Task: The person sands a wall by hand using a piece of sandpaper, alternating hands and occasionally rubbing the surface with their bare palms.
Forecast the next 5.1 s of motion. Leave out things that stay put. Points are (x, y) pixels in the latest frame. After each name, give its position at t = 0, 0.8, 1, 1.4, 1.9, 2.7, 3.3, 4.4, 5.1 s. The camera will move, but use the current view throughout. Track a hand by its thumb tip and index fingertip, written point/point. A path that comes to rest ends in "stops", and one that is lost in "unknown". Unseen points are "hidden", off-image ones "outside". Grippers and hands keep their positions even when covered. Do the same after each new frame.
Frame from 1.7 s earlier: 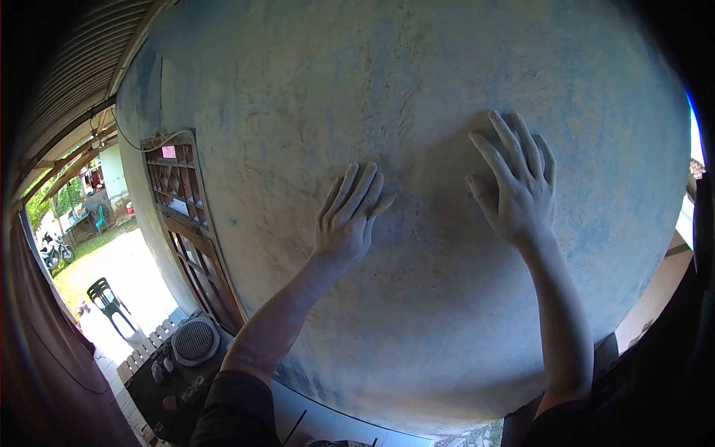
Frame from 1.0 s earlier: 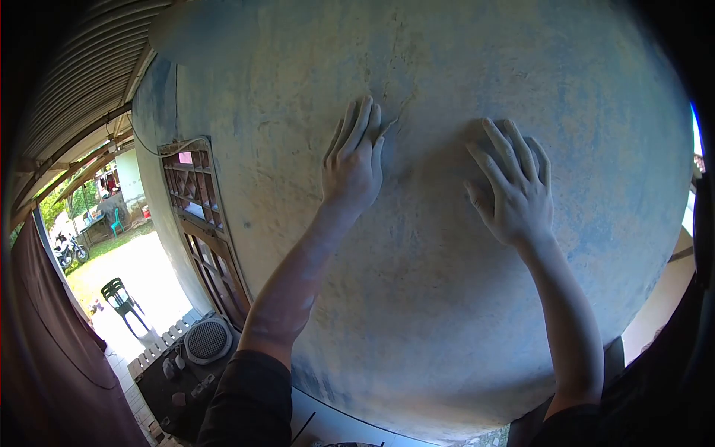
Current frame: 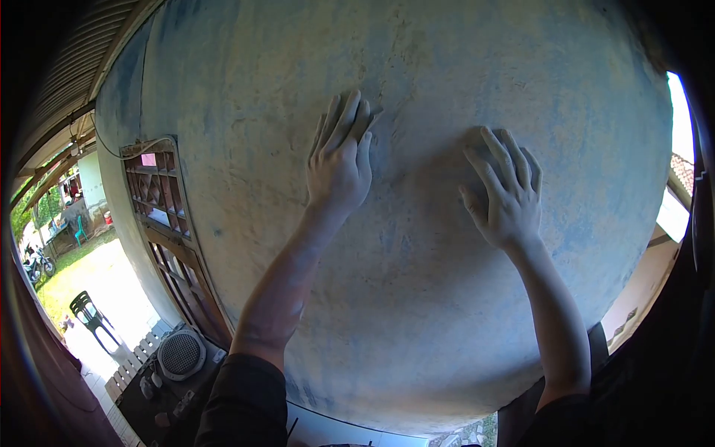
piece of sandpaper: (361, 114) (364, 173) (353, 220) (370, 202) (373, 155) (383, 161) (366, 88) (379, 79) (375, 61)
left hand: (368, 135)/(368, 109) (367, 188)/(372, 163) (353, 221)/(361, 200) (367, 213)/(371, 185) (369, 174)/(374, 145) (378, 181)/(393, 159) (367, 117)/(378, 91) (365, 101)/(378, 73) (366, 86)/(381, 63)
right hand: (464, 188)/(468, 150) (463, 189)/(470, 152) (462, 191)/(469, 154) (463, 191)/(470, 153) (460, 194)/(471, 151) (472, 115)/(494, 81) (478, 114)/(499, 81) (480, 121)/(500, 87) (478, 136)/(499, 101)

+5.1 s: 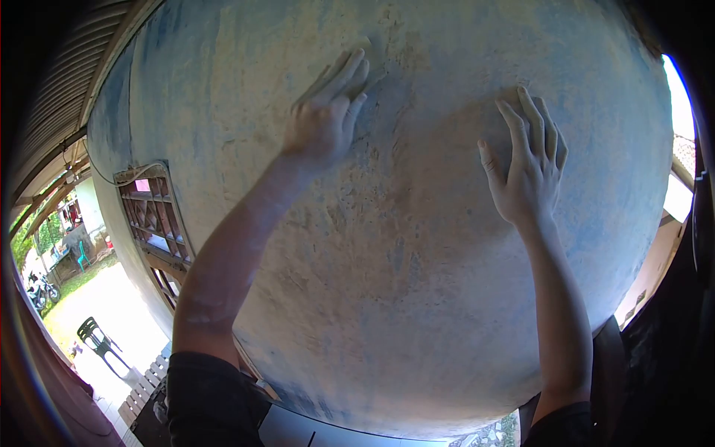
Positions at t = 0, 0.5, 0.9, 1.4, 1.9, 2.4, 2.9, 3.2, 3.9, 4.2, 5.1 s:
piece of sandpaper: (366, 67) (366, 74) (368, 149) (367, 166) (378, 147) (385, 80) (395, 167) (393, 180) (385, 64) (392, 130) (404, 66)
left hand: (359, 96)/(373, 69) (341, 98)/(370, 76) (345, 160)/(369, 133) (355, 184)/(367, 149) (356, 166)/(377, 131) (375, 96)/(386, 61) (370, 192)/(389, 175) (366, 180)/(379, 170) (315, 146)/(321, 114) (312, 153)/(322, 118) (315, 147)/(322, 116)
right hand: (483, 141)/(503, 101) (481, 149)/(498, 107) (479, 151)/(496, 111) (479, 155)/(497, 115) (471, 158)/(491, 117) (464, 164)/(481, 125) (421, 196)/(416, 150) (412, 209)/(407, 163) (382, 83)/(384, 58) (385, 143)/(390, 115) (393, 82)/(402, 64)

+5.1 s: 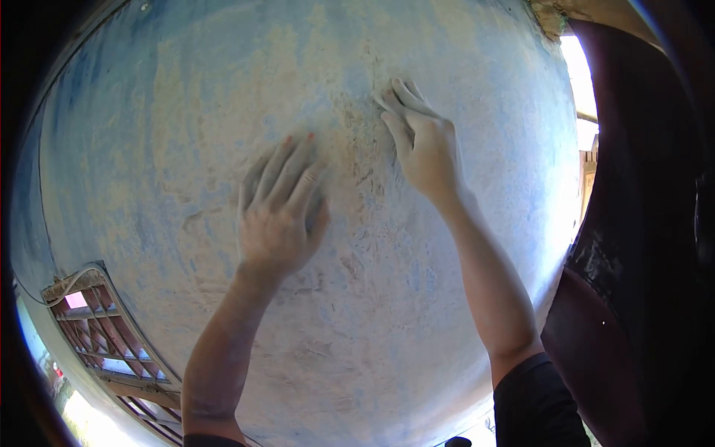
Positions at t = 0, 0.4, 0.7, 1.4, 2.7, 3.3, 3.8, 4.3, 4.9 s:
piece of sandpaper: (392, 98) (399, 136) (392, 135) (388, 136) (369, 118) (358, 77) (364, 52) (357, 111) (363, 139)
left hand: (313, 196)/(321, 159) (328, 179)/(338, 143) (318, 188)/(330, 148) (292, 181)/(305, 136) (284, 186)/(289, 144) (282, 184)/(283, 140) (284, 190)/(282, 147) stops
right hand: (386, 115)/(386, 97) (389, 147)/(389, 128) (390, 148)/(387, 126) (379, 147)/(382, 124) (365, 128)/(368, 107) (355, 83)/(357, 64) (360, 68)/(360, 52) (352, 122)/(353, 102) (362, 149)/(363, 124)

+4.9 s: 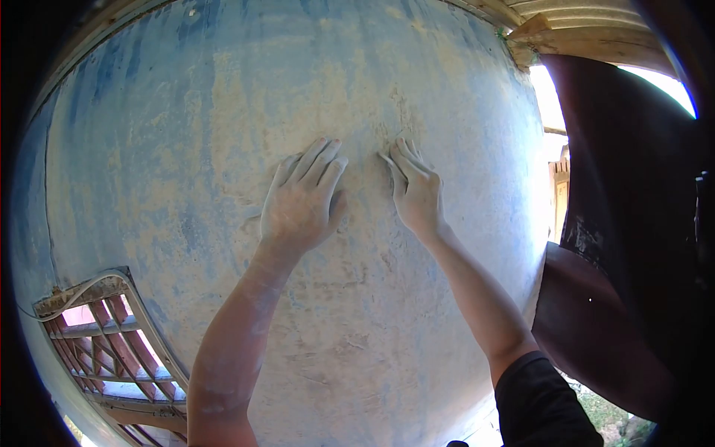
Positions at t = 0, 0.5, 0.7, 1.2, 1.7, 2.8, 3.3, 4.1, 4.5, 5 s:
piece of sandpaper: (394, 155) (379, 145) (382, 140) (389, 158) (389, 112) (354, 154) (356, 236) (355, 166) (351, 209) (357, 158)
left hand: (339, 190)/(341, 158) (337, 190)/(340, 159) (336, 191)/(339, 160) (340, 192)/(342, 161) (334, 190)/(337, 159) (313, 212)/(314, 180) (311, 228)/(311, 199) (306, 233)/(309, 204) (296, 253)/(300, 225) (297, 255)/(302, 225)
right hand: (394, 163)/(393, 144) (382, 156)/(380, 134) (393, 159)/(389, 129) (401, 174)/(398, 141) (398, 132)/(388, 99) (363, 173)/(355, 143) (369, 252)/(357, 222) (371, 181)/(354, 155) (361, 221)/(354, 195) (357, 175)/(355, 155)

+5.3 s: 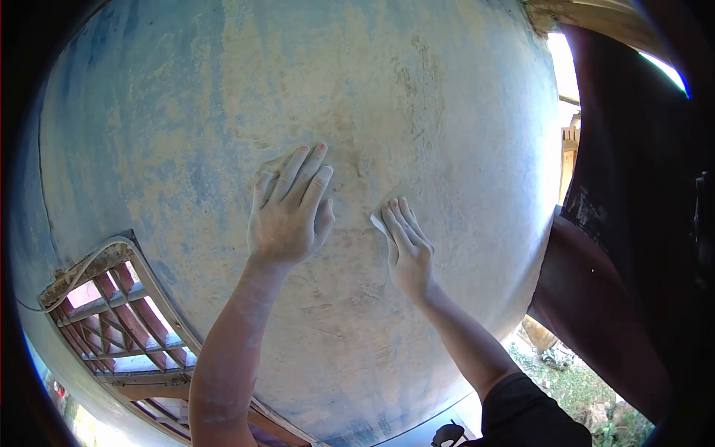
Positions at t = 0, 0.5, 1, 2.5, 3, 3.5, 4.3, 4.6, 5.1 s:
piece of sandpaper: (388, 216) (391, 150) (392, 106) (362, 155) (358, 122) (375, 203) (367, 182) (357, 102) (336, 70)
left hand: (321, 203)/(326, 171) (313, 210)/(321, 181) (319, 214)/(326, 186) (311, 228)/(316, 200) (313, 235)/(318, 207) (312, 237)/(316, 212) (310, 235)/(313, 213) (301, 226)/(304, 193) (301, 182)/(298, 134)
right hand: (390, 222)/(389, 201) (389, 156)/(382, 138) (393, 120)/(388, 102) (367, 164)/(361, 143) (371, 138)/(363, 112) (373, 216)/(375, 189) (365, 196)/(364, 168) (351, 114)/(350, 94) (335, 85)/(333, 70)

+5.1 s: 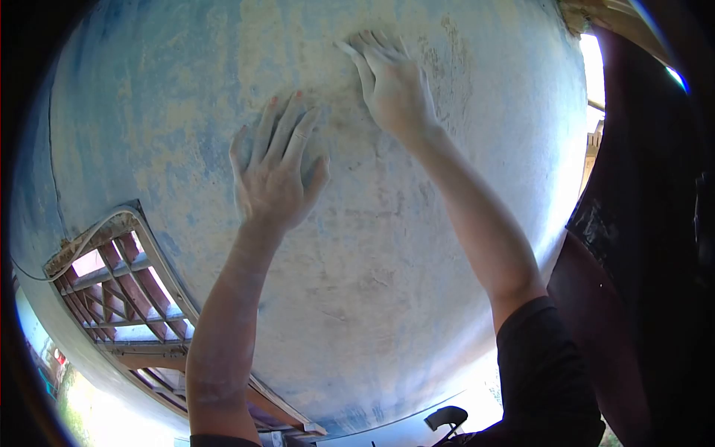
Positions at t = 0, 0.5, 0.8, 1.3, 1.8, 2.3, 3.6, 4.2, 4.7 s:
piece of sandpaper: (360, 48) (393, 250) (372, 98) (382, 192) (363, 249) (349, 160) (327, 157) (331, 165) (349, 250)
left hand: (314, 160)/(315, 111) (315, 168)/(313, 122) (311, 174)/(314, 131) (301, 210)/(304, 169) (283, 254)/(282, 216) (276, 251)/(276, 213) (277, 249)/(274, 214) (277, 250)/(275, 217) (280, 253)/(274, 220)
right hand: (357, 64)/(356, 49) (389, 254)/(386, 234) (365, 115)/(368, 91) (376, 204)/(376, 180) (362, 257)/(357, 237) (353, 177)/(347, 152) (330, 178)/(324, 153) (328, 179)/(326, 152) (351, 268)/(346, 246)

